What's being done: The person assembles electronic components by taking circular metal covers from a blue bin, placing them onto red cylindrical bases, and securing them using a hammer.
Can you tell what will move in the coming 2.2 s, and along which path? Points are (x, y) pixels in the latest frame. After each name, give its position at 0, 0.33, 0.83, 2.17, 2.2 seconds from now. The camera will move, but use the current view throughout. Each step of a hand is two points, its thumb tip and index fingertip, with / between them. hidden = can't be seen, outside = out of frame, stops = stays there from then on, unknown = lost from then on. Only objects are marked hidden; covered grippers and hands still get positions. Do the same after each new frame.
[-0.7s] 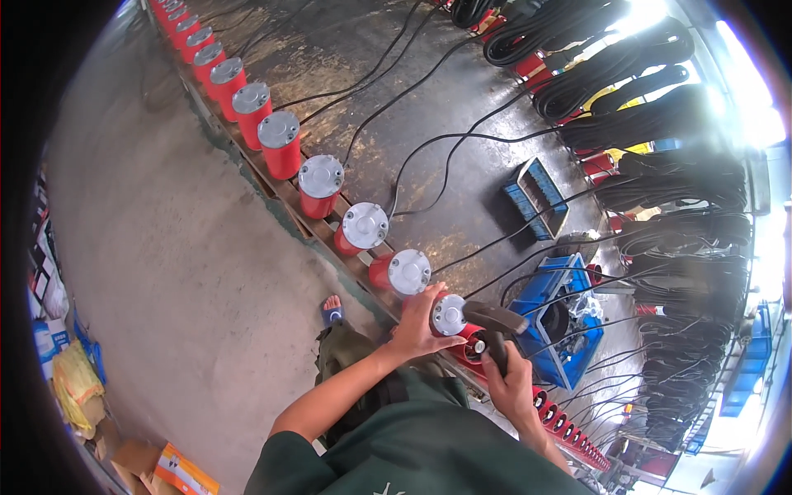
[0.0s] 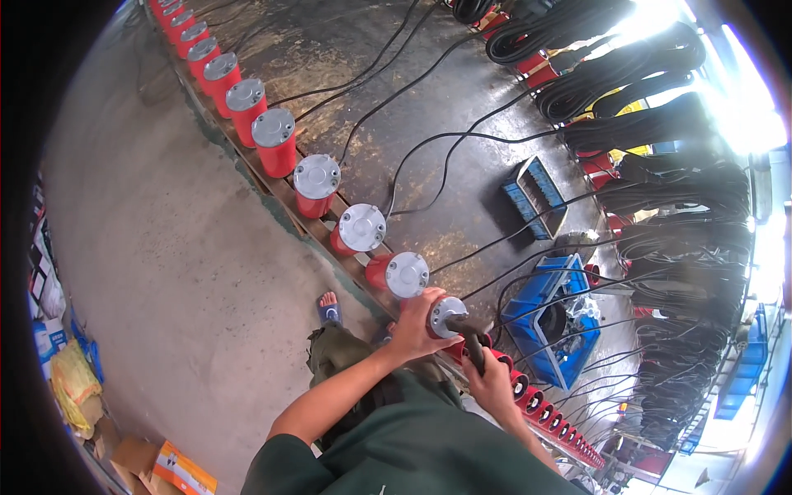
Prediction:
hammer with dark handle: (471, 340) (466, 344) (444, 331) (591, 345) (595, 348)
left hand: (460, 335)/(444, 290) (453, 337)/(443, 294) (439, 329)/(432, 286) (421, 320)/(422, 279) (421, 321)/(422, 280)
right hand: (465, 360)/(471, 361) (459, 361)/(467, 358) (449, 358)/(453, 352) (584, 350)/(589, 349) (589, 357)/(596, 351)

